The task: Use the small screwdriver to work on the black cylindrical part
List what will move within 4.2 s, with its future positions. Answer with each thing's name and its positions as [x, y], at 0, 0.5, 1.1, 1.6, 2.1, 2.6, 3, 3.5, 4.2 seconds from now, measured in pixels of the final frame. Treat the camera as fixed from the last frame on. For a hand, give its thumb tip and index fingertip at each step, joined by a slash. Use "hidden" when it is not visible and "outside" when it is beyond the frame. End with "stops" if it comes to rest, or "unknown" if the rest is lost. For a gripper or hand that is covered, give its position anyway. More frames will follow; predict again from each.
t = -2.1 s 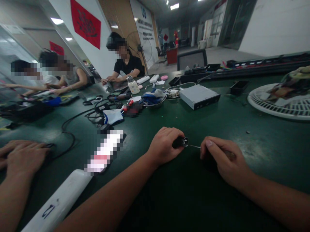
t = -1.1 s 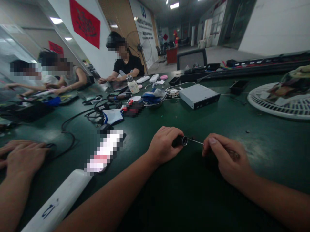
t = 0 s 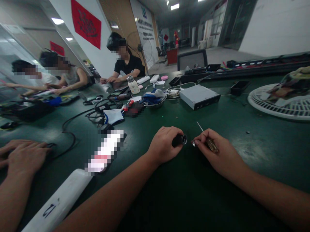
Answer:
black cylindrical part: [180, 139] [183, 145] [184, 146] [186, 149] [177, 137] [178, 139] [178, 139] [179, 140] [179, 142]
small screwdriver with amber handle: [208, 139] [212, 138] [212, 138] [208, 138] [207, 138] [207, 148] [207, 149] [208, 149] [209, 152]
left hand: [180, 143]/[183, 137] [186, 148]/[189, 142] [190, 150]/[192, 142] [189, 152]/[193, 146] [180, 140]/[179, 134] [179, 140]/[178, 137] [179, 140]/[178, 138] [180, 141]/[179, 138] [180, 141]/[179, 139]
right hand: [197, 142]/[202, 144] [196, 146]/[207, 145] [196, 145]/[207, 144] [193, 148]/[201, 143] [215, 137]/[197, 138] [200, 146]/[196, 144] [202, 148]/[199, 151] [202, 147]/[200, 152] [203, 146]/[200, 155]

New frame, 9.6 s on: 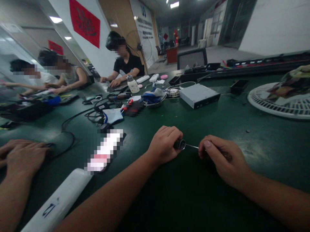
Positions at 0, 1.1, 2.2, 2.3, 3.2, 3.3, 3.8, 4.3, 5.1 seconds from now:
black cylindrical part: [179, 145] [179, 144] [179, 144] [178, 141] [177, 135] [177, 134] [176, 133] [183, 141] [187, 148]
small screwdriver with amber handle: [208, 150] [207, 153] [208, 151] [210, 148] [202, 141] [197, 143] [202, 141] [215, 133] [212, 134]
small round metal cap: hidden hidden [187, 147] [185, 154] [185, 154] [185, 154] [192, 151] [192, 140] hidden
left hand: [180, 143]/[180, 141] [180, 142]/[181, 140] [177, 141]/[181, 141] [177, 141]/[180, 138] [181, 138]/[178, 130] [179, 138]/[177, 130] [179, 137]/[178, 129] [187, 148]/[188, 138] [191, 153]/[192, 144]
right hand: [203, 143]/[201, 155] [201, 149]/[201, 161] [200, 144]/[201, 156] [204, 142]/[202, 152] [191, 156]/[197, 153] [192, 159]/[194, 158] [194, 156]/[199, 152] [196, 142]/[209, 142] [193, 146]/[204, 141]

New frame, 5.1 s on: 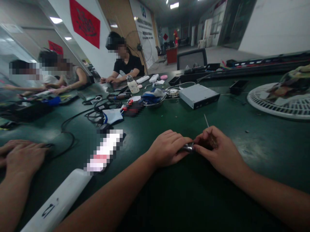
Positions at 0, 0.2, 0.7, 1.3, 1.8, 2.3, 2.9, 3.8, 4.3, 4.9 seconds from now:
black cylindrical part: [186, 148] [185, 143] [176, 139] [178, 140] [179, 141] [179, 141] [179, 142] [180, 144] [181, 145] [178, 143]
small screwdriver with amber handle: [211, 133] [209, 134] [208, 139] [208, 145] [210, 143] [210, 143] [209, 147] [210, 146] [210, 147] [208, 141]
left hand: [190, 152]/[191, 144] [189, 148]/[189, 138] [179, 142]/[178, 134] [178, 143]/[178, 138] [178, 143]/[178, 139] [179, 143]/[178, 139] [179, 142]/[178, 140] [180, 144]/[177, 141] stops
right hand: [193, 146]/[203, 141] [195, 139]/[199, 138] [213, 135]/[198, 139] [210, 136]/[198, 147] [210, 136]/[199, 146] [210, 138]/[199, 147] [208, 140]/[199, 153] [209, 138]/[201, 152] [208, 137]/[201, 153] [209, 133]/[199, 145]

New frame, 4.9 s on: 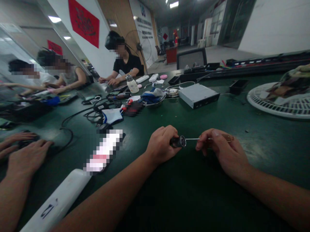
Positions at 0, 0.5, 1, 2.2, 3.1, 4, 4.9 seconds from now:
black cylindrical part: [178, 142] [180, 143] [177, 134] [185, 145] [185, 149] [175, 140] [177, 140]
small screwdriver with amber handle: [210, 139] [212, 142] [218, 132] [210, 136] [206, 135] [206, 143] [206, 144]
left hand: [179, 143]/[176, 141] [177, 141]/[178, 141] [176, 137]/[179, 131] [191, 154]/[190, 142] [190, 157]/[191, 145] [178, 142]/[174, 136] [181, 141]/[175, 138]
right hand: [210, 131]/[200, 143] [210, 133]/[202, 148] [207, 131]/[202, 131] [197, 146]/[205, 147] [194, 146]/[196, 139] [211, 132]/[197, 146] [211, 136]/[199, 149]

